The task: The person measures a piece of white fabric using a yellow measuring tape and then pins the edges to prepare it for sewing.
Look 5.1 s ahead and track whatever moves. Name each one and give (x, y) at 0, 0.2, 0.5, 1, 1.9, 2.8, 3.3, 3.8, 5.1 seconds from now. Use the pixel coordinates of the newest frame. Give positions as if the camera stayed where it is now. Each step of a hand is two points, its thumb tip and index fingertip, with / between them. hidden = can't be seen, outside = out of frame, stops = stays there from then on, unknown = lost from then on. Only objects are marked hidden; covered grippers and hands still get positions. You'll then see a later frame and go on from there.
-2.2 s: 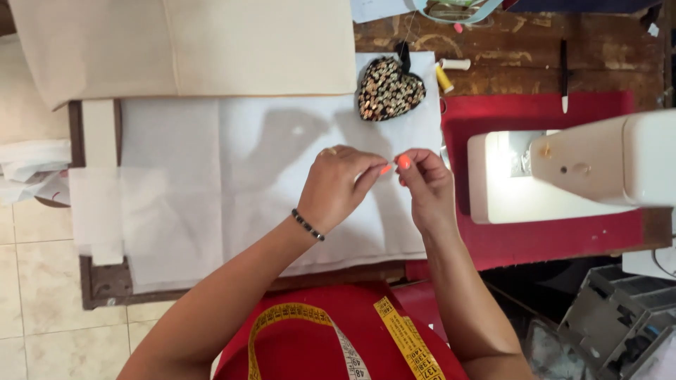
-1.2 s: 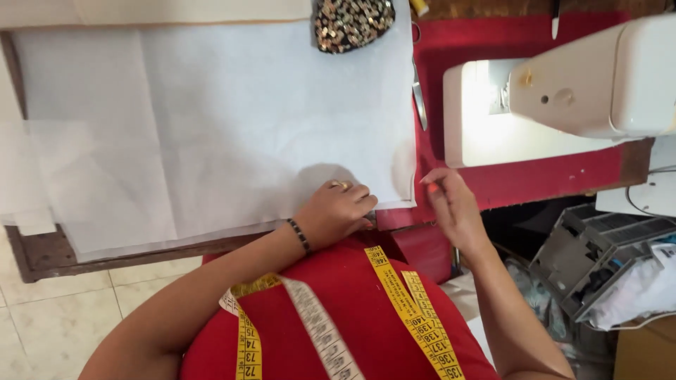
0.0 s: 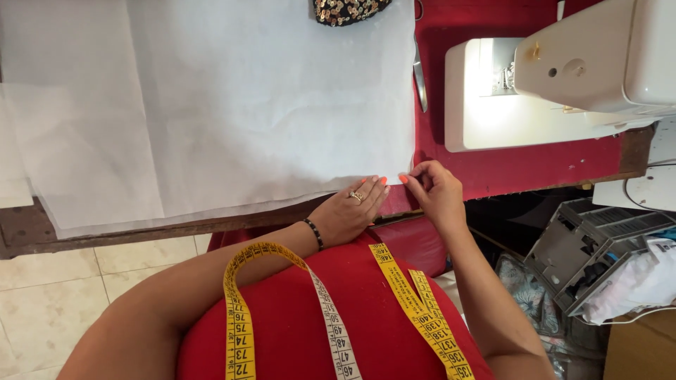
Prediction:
sewing pin: (400, 177) (401, 178) (407, 184) (402, 183) (398, 183) (399, 181) (383, 180) hidden hidden
left hand: (376, 215)/(386, 191) (380, 216)/(386, 190) (380, 220)/(387, 192) (377, 225)/(387, 188) (380, 220)/(391, 187) (379, 207)/(386, 185) (373, 203)/(382, 182) (373, 206)/(383, 183) (281, 196)/(269, 191)
right hand: (403, 180)/(413, 176) (426, 177)/(425, 167) (420, 189)/(414, 183) (416, 186)/(411, 183) (407, 182)/(404, 179) (405, 183)/(406, 181) (388, 181)/(390, 177) (399, 173)/(406, 171) (339, 187)/(348, 184)

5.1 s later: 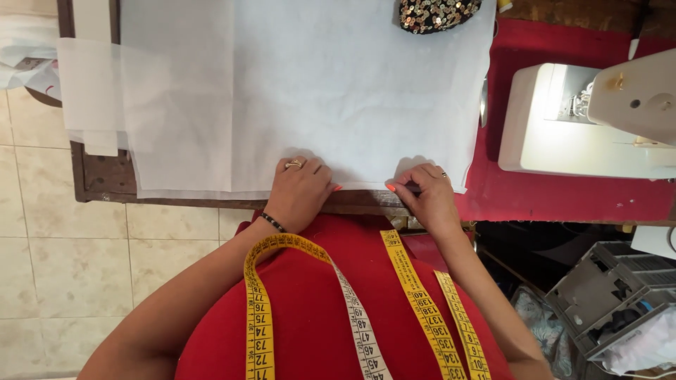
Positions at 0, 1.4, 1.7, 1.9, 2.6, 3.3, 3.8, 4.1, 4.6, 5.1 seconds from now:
sewing pin: hidden hidden hidden hidden hidden outside outside (413, 68) (381, 184) (380, 182)
left hand: (333, 186)/(323, 179) (364, 217)/(382, 202) (362, 218)/(380, 202) (361, 218)/(380, 203) (354, 216)/(378, 200) (355, 217)/(379, 200) (355, 216)/(379, 200) (357, 214)/(382, 200) (367, 195)/(369, 193) (376, 184)/(373, 185)
right hand: (391, 186)/(399, 184) (383, 235)/(398, 193) (391, 237)/(409, 192) (391, 235)/(411, 193) outside outside outside (468, 58)/(456, 72) (399, 176)/(398, 179) (394, 183)/(394, 185)

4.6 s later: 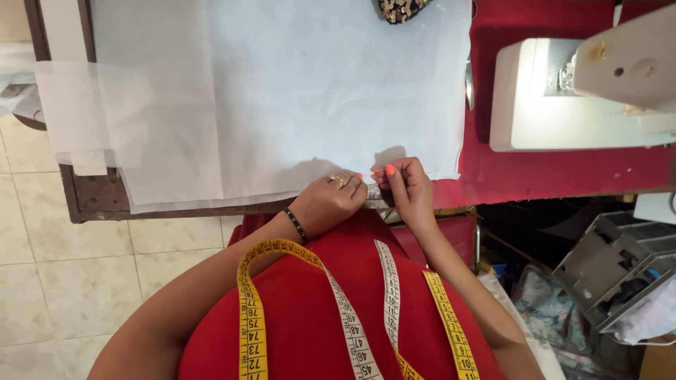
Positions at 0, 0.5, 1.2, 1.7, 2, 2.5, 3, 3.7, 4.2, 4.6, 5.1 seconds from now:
left hand: (360, 187)/(362, 184) (367, 175)/(364, 176) (370, 173)/(365, 174) (372, 175)/(369, 177) (374, 176)/(370, 177) (369, 176)/(363, 177) (366, 182)/(365, 179) (303, 205)/(307, 193) (226, 211)/(226, 204) (224, 198)/(215, 198) (249, 197)/(244, 190)
right hand: (390, 164)/(389, 168) (386, 172)/(385, 174) (378, 176)/(379, 175) (380, 182)/(382, 179) (385, 186)/(385, 181) (380, 178)/(380, 176) (394, 184)/(395, 169) (401, 190)/(392, 172) (322, 195)/(324, 190) (317, 188)/(326, 188) (312, 188)/(323, 187)

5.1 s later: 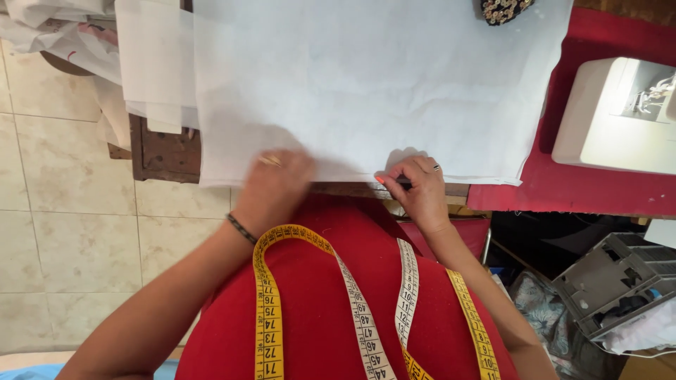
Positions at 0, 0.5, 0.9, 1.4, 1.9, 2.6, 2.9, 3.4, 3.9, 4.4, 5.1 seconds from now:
white fabric: (370, 65) (367, 69) (367, 68) (364, 73) (359, 82) (359, 82) (359, 82) (367, 69) (375, 65) stops
sewing pin: hidden hidden hidden hidden outside outside outside (365, 166) (362, 175) (357, 171) (358, 177)
left hand: (314, 178)/(310, 170) (361, 218)/(370, 183) (356, 208)/(369, 185) (354, 207)/(370, 186) (353, 204)/(372, 187) (350, 204)/(370, 187) (350, 206)/(368, 190) (352, 203)/(364, 187) (346, 188)/(357, 182) (339, 186)/(343, 181) (353, 183)/(352, 177)
right hand: (379, 177)/(392, 177) (395, 176)/(400, 168) (406, 177)/(406, 166) (388, 164)/(411, 156) outside outside outside/(535, 1) (375, 164)/(374, 168) (370, 173)/(374, 174) stops

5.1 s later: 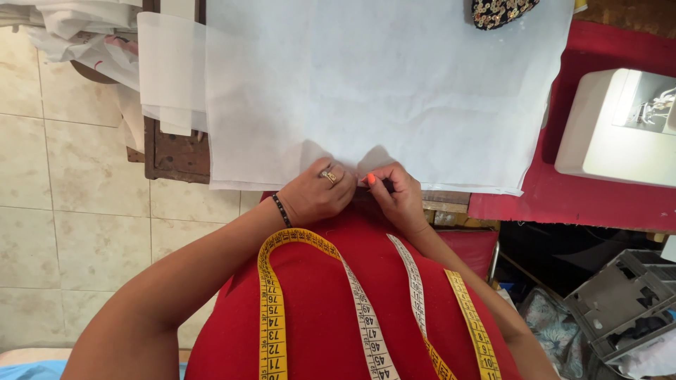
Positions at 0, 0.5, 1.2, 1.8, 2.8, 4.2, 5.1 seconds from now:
white fabric: (378, 72) (379, 72) (379, 74) (376, 77) (381, 84) (356, 81) (353, 80)
left hand: (353, 186)/(352, 180) (352, 183)/(351, 177) (358, 185)/(351, 182) (363, 187)/(355, 186) (361, 177)/(356, 178) (243, 178)/(224, 174) (236, 175)/(215, 171)
right hand: (372, 176)/(373, 177) (366, 181)/(370, 180) (371, 187)/(371, 186) (376, 186)/(374, 186) (367, 173)/(367, 171) (307, 185)/(319, 182) (299, 186)/(275, 184)

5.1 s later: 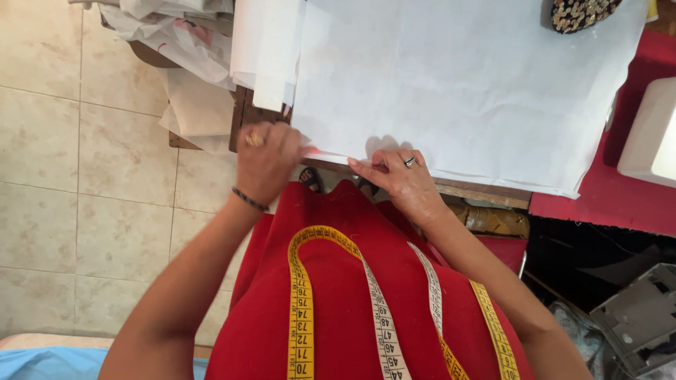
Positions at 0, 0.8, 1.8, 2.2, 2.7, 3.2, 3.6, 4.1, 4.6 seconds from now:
white fabric: (452, 65) (451, 70) (453, 65) (453, 65) (453, 65) (453, 65) (453, 65) (454, 67) (479, 64)
sewing pin: hidden hidden (595, 7) outside outside (444, 122) (438, 144) (358, 158) (362, 154)
left hand: (320, 153)/(300, 148) (344, 195)/(343, 161) (340, 186)/(346, 157) (340, 185)/(347, 157) (338, 185)/(347, 159) (336, 181)/(342, 158) (332, 184)/(337, 159) (321, 164)/(319, 155) (319, 162)/(285, 136)
right hand: (375, 170)/(353, 165) (375, 172)/(359, 164) (601, 10)/outside outside outside (457, 116)/(461, 117) (442, 144)/(438, 140) (368, 153)/(366, 157) (371, 153)/(371, 160)

